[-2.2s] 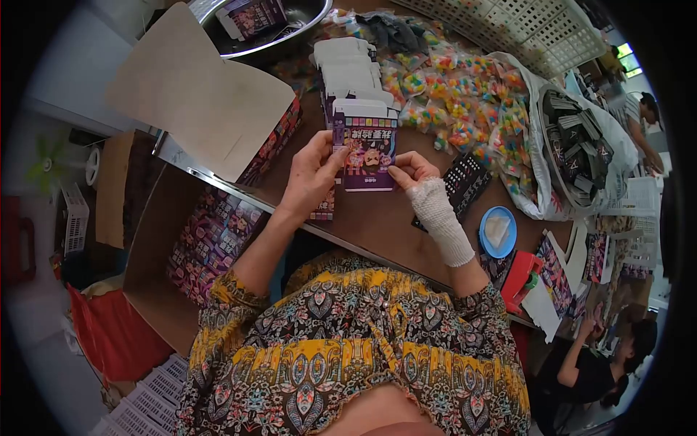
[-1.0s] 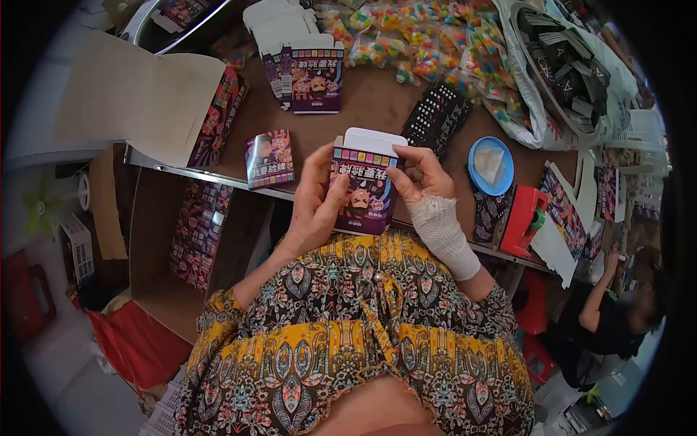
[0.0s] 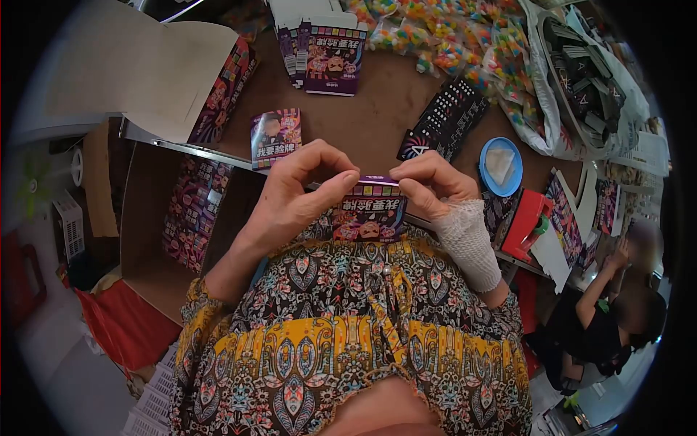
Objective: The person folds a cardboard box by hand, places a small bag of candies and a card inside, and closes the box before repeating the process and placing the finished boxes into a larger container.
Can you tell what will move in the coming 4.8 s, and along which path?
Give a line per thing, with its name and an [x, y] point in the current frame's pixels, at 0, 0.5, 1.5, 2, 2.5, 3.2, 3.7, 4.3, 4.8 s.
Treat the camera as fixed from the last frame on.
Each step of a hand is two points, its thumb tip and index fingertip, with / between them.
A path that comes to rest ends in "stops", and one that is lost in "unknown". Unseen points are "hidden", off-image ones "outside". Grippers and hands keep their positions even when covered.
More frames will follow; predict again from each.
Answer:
small purple printed box: [368, 210] [372, 210] [422, 219] [420, 215] [421, 214] [371, 149] [345, 124] [378, 162] [342, 175]
black playing cards: [416, 148] [416, 148] [416, 148] [416, 148] [417, 155] [424, 60] [408, 35] [381, 92] [396, 78]
left hand: [352, 178]/[350, 171] [344, 187]/[347, 182] [391, 211]/[415, 192] [389, 212]/[410, 192] [387, 211]/[408, 192] [364, 177]/[369, 153] [337, 139]/[344, 114] [361, 172]/[368, 156] [329, 169]/[334, 158]
right hand: [401, 186]/[399, 174] [398, 196]/[392, 181] [436, 178]/[437, 158] [436, 170]/[442, 149] [434, 160]/[445, 156] [434, 85]/[436, 81] [417, 50]/[423, 42] [399, 88]/[403, 85] [397, 83]/[405, 81]

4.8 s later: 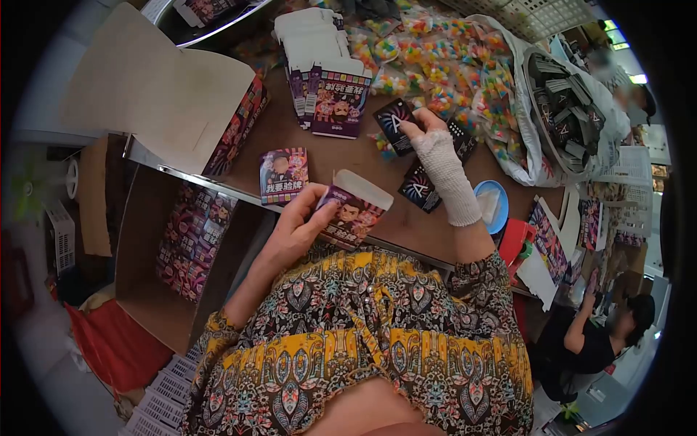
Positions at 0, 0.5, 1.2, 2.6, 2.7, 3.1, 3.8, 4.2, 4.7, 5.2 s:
small purple printed box: [351, 215] [351, 201] [365, 220] [372, 235] [373, 238] [320, 200] [282, 173] stops
small purple printed box: [339, 101] [339, 101] [339, 101] [339, 101] [339, 101] [339, 101] [346, 107] [384, 199] [366, 223] [365, 216]
black playing cards: [396, 124] [393, 143] hidden hidden hidden hidden hidden hidden hidden hidden
left hand: [337, 209]/[341, 198] [333, 193]/[332, 171] [347, 224]/[344, 201] [365, 215]/[361, 213] [363, 217]/[361, 216] [300, 186]/[298, 175] [282, 147]/[273, 123] [363, 196]/[366, 166] [351, 216]/[354, 212] [351, 200]/[349, 175]
right hand: [396, 128]/[402, 126] [395, 147]/[401, 119] [377, 200]/[374, 196] [399, 215]/[396, 212] [400, 220]/[397, 215] [363, 202]/[358, 184] [374, 102]/[378, 102] [400, 174]/[402, 157] [351, 184]/[350, 157] [391, 199]/[393, 180]

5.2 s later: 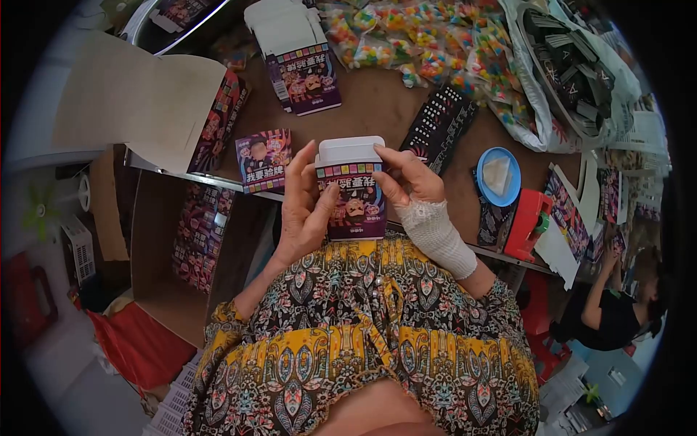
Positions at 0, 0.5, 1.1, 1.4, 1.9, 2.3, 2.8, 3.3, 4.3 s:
small purple printed box: [352, 195] [359, 218] [363, 221] [373, 209] [422, 230] [412, 231] [413, 232] [413, 232] [391, 214]
black playing cards: [414, 162] [414, 162] [414, 162] [414, 162] [414, 162] [414, 162] [414, 162] [407, 176] [442, 193]
left hand: [330, 179]/[326, 153] [332, 189]/[339, 181] [343, 199]/[343, 190] [349, 200]/[378, 174] [407, 226]/[429, 201] [383, 222]/[408, 203] [382, 224]/[407, 203] [383, 222]/[407, 204] [371, 222]/[389, 198]
right hand: [379, 174]/[379, 153] [386, 185]/[383, 175] [387, 192]/[384, 188] [401, 183]/[395, 178] [478, 174]/[484, 160] [432, 177]/[433, 158] [426, 175]/[433, 160] [422, 190]/[429, 184] [454, 200]/[456, 194]

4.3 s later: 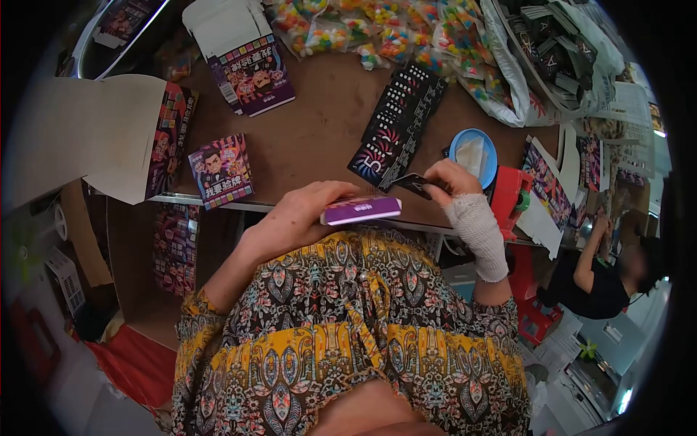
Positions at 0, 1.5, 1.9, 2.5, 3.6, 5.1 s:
small purple printed box: [360, 211] [297, 192] [292, 195] [310, 206] [344, 216] [349, 223]
black playing cards: [413, 184] [345, 64] [339, 71] [325, 133] [334, 209] hidden
small bag of colorful candies: hidden [328, 84] [330, 89] [310, 129] [322, 178] hidden
left hand: [340, 224]/[355, 196] [286, 201]/[290, 173] [262, 188]/[273, 166] [297, 206]/[284, 173] [330, 196]/[334, 163] [324, 199]/[322, 195]
right hand: [427, 189]/[428, 182] [353, 60]/[358, 61] [346, 64]/[347, 63] [345, 112]/[349, 100] [360, 173]/[361, 138] [376, 192]/[374, 180]

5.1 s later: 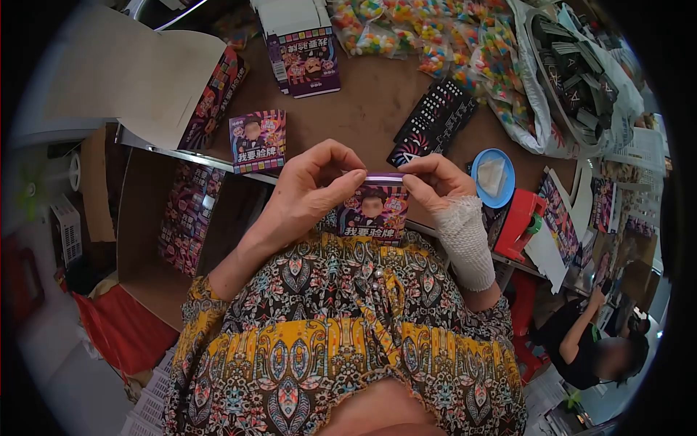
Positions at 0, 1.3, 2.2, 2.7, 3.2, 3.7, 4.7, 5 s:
small purple printed box: [374, 207] [252, 140] stops
small purple printed box: [308, 61] [334, 94] [333, 192] [348, 185] [369, 209] [366, 206] [419, 215] [411, 217]
left hand: [359, 173]/[357, 171] [283, 110]/[262, 73] [346, 185]/[343, 171] [335, 176]/[330, 142] [347, 177]/[351, 173] [349, 182]/[350, 177] [387, 214]/[412, 193] [376, 210]/[401, 193]
right hand: [406, 178]/[405, 169] [377, 100]/[375, 89] [356, 139]/[351, 112] [381, 169]/[385, 142] [401, 186]/[399, 174] [399, 190]/[395, 179] [438, 167]/[441, 150] [430, 168]/[436, 147]

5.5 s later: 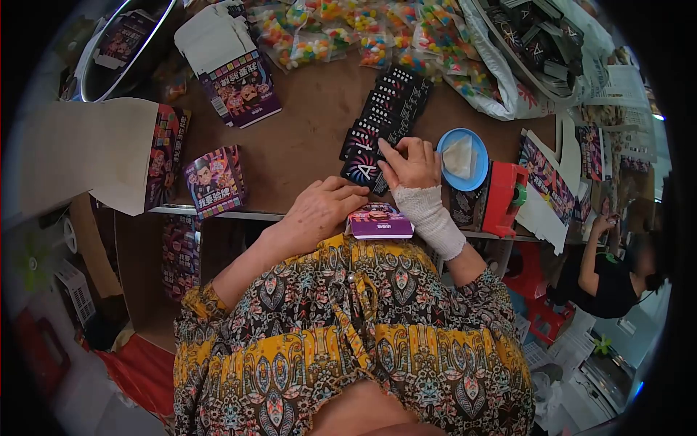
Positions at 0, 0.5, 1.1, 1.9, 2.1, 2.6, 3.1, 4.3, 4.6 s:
small purple printed box: [380, 221] [380, 219] [379, 221] [276, 189] [286, 184] [291, 179] [309, 205] [333, 202] [314, 206]
black playing cards: [363, 171] [364, 169] [364, 170] [327, 92] [301, 37] [304, 69] [320, 142] hidden hidden
left hand: [346, 225]/[365, 199] [342, 224]/[365, 198] [339, 223]/[363, 199] [285, 211]/[283, 175] [287, 212]/[290, 179] [275, 174]/[288, 155] [302, 198]/[312, 175] [314, 190]/[323, 169] [300, 199]/[281, 165]
right hand: [387, 164]/[385, 144] [385, 161]/[385, 141] [380, 165]/[386, 147] [340, 99]/[348, 91] [316, 41]/[325, 32] [321, 71]/[314, 55] [321, 122]/[323, 110] [336, 172]/[337, 165] [348, 178]/[353, 163]

